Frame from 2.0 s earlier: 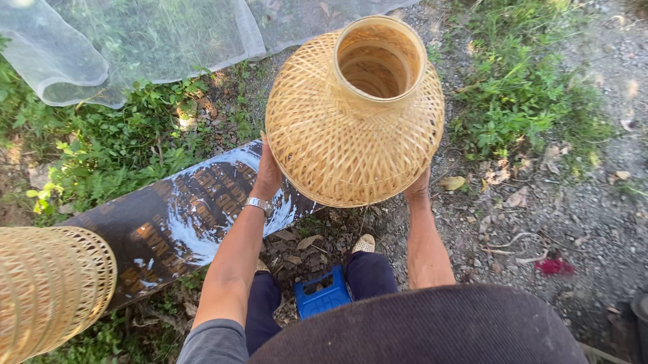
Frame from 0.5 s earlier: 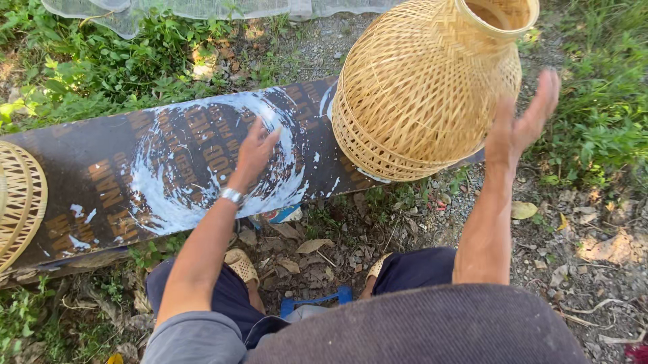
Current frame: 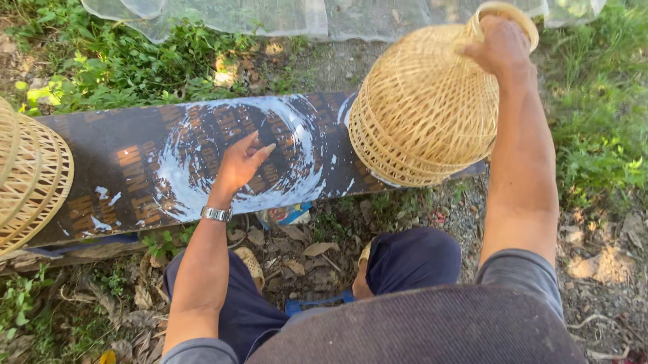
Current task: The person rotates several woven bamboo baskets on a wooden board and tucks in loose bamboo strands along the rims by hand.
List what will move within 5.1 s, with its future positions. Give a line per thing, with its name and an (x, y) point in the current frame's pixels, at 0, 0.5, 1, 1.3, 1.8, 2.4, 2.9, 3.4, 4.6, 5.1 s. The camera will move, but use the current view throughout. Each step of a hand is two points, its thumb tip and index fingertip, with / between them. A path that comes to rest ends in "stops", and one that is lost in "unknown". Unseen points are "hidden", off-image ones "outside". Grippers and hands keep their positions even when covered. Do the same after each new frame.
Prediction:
woven bamboo basket: (430, 96) (365, 83) (269, 63) (249, 118) (257, 133) (253, 132) (251, 132) (249, 134) (233, 133) (232, 134)
left hand: (270, 150)/(254, 132) (265, 138)/(248, 116) (173, 107)/(156, 93) (185, 113)/(157, 92) (220, 118)/(203, 94) (260, 113)/(254, 107) (260, 115)/(256, 104) (257, 115)/(254, 105) (235, 119)/(236, 115) (244, 118)/(241, 113)

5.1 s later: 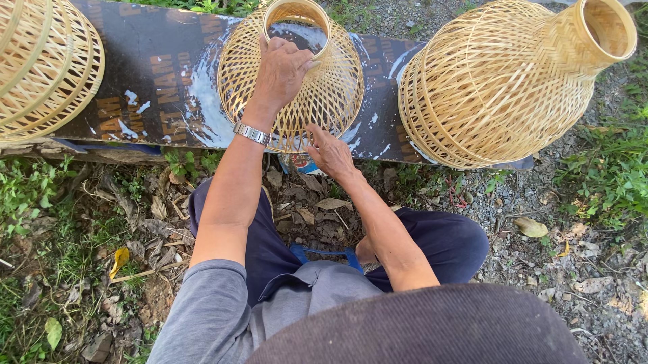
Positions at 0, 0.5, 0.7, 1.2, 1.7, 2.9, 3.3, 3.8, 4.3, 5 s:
left hand: (312, 64)/(310, 58) (311, 65)/(309, 58) (303, 62)/(303, 57) (293, 64)/(297, 57) (300, 65)/(299, 64) (302, 69)/(302, 68) (301, 67)/(304, 64) (293, 68)/(301, 61) (298, 67)/(296, 63) (293, 62)/(292, 58)
right hand: (307, 148)/(310, 128) (305, 152)/(309, 131) (312, 158)/(318, 137) (323, 169)/(330, 151) (310, 150)/(313, 128) (314, 154)/(318, 133) (309, 148)/(313, 131) (303, 188)/(304, 166) (307, 167)/(311, 144) (291, 156)/(293, 134)

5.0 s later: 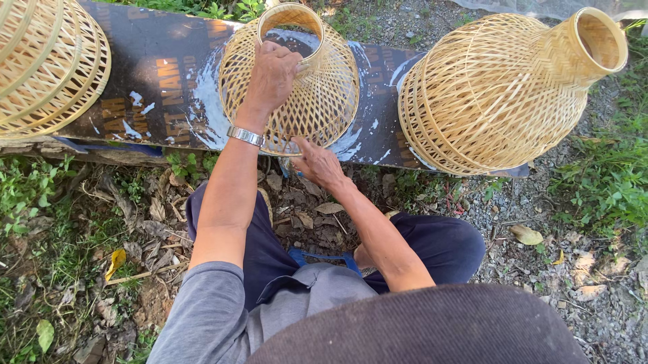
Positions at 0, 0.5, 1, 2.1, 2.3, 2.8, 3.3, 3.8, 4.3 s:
left hand: (300, 68)/(299, 64) (295, 68)/(300, 58) (298, 67)/(297, 63) (299, 73)/(297, 70) (299, 74)/(297, 70) (291, 71)/(292, 60) (288, 70)/(294, 65) stops
right hand: (296, 159)/(298, 138) (318, 165)/(323, 147) (301, 154)/(302, 135) (308, 149)/(311, 136) (308, 148)/(311, 137) (307, 165)/(312, 147) (299, 155)/(303, 135) (296, 159)/(300, 137) (312, 187)/(316, 171)

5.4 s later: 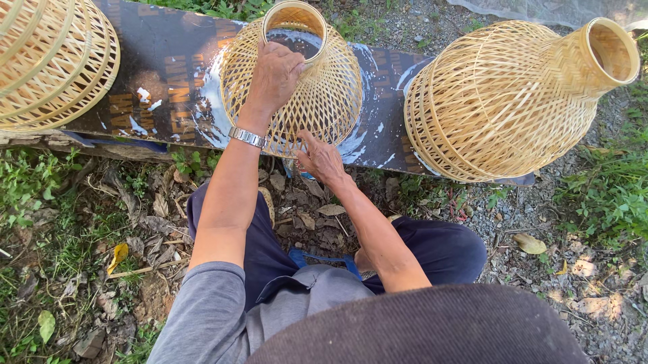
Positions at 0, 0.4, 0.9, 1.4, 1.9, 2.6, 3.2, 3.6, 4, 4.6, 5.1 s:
woven bamboo basket: (292, 85) (296, 87) (286, 83) (291, 83) (285, 83) (297, 91) (300, 87) (307, 87) (259, 68) (200, 62) (195, 59)
left hand: (304, 66)/(302, 64) (301, 68)/(304, 60) (287, 62)/(289, 41) (289, 48)/(266, 15) (214, 20)/outside (314, 76)/(300, 38) (332, 45)/(313, 0) (308, 61)/(305, 33) (251, 43)/(242, 39) (172, 29)/(160, 22) (308, 117)/(317, 90)
right hand: (298, 153)/(302, 135) (301, 173)/(305, 150) (329, 188)/(335, 176) (332, 193)/(338, 182) (362, 203)/(368, 187) (351, 210)/(355, 194) (352, 212)/(354, 196) (354, 212)/(357, 196) (359, 216)/(365, 203) (361, 219)/(366, 205) (378, 208)/(381, 192)

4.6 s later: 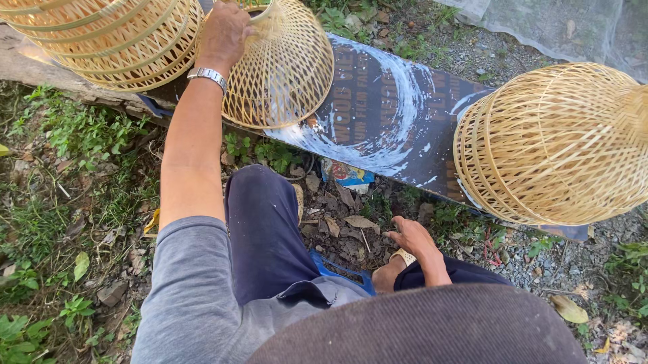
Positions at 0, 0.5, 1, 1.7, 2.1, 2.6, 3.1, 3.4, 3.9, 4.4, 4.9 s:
woven bamboo basket: (562, 142) (562, 142) (562, 142) (556, 138) (572, 140) (527, 121) (475, 99) (440, 84) (400, 89) stops
left hand: (253, 28)/(245, 20) (356, 125)/(371, 101) (590, 143)/outside outside outside unknown
right hand: (388, 234)/(395, 222) (408, 227)/(414, 212) (410, 231)/(417, 219) (449, 199)/(468, 181) (459, 201)/(490, 184) (458, 204)/(488, 186) (459, 206)/(475, 189) (432, 222)/(441, 198) (413, 220)/(422, 199) (392, 214)/(397, 193) (389, 190)/(396, 179)

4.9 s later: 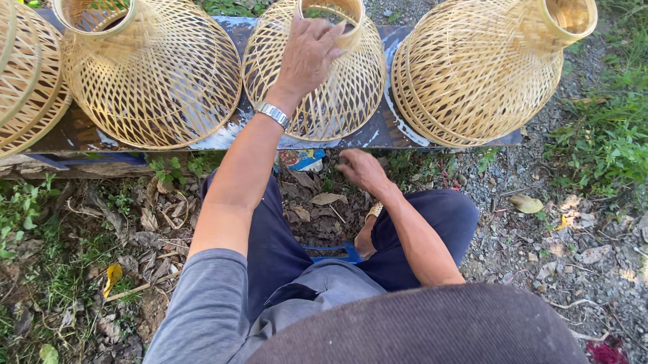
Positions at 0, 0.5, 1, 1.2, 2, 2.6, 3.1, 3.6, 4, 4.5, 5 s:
woven bamboo basket: (152, 69) (152, 69) (152, 69) (152, 69) (174, 79) (158, 76) stops
left hand: (339, 51)/(339, 29) (323, 58)/(322, 22) (317, 59)/(320, 22) (315, 57)/(319, 22) (193, 60)/(194, 62) (251, 94)/(244, 77) (257, 118)/(254, 99) (261, 51)/(255, 25) (301, 57)/(288, 21) (343, 61)/(348, 16) (365, 43)/(359, 15)
right hand: (339, 169)/(342, 157) (339, 137)/(341, 114) (339, 138)/(337, 116) (338, 138)/(336, 112) (344, 141)/(338, 111) (343, 144)/(339, 110) (343, 143)/(340, 108) (346, 143)/(342, 112) (309, 145)/(308, 115) (316, 141)/(318, 117) (340, 146)/(344, 125)

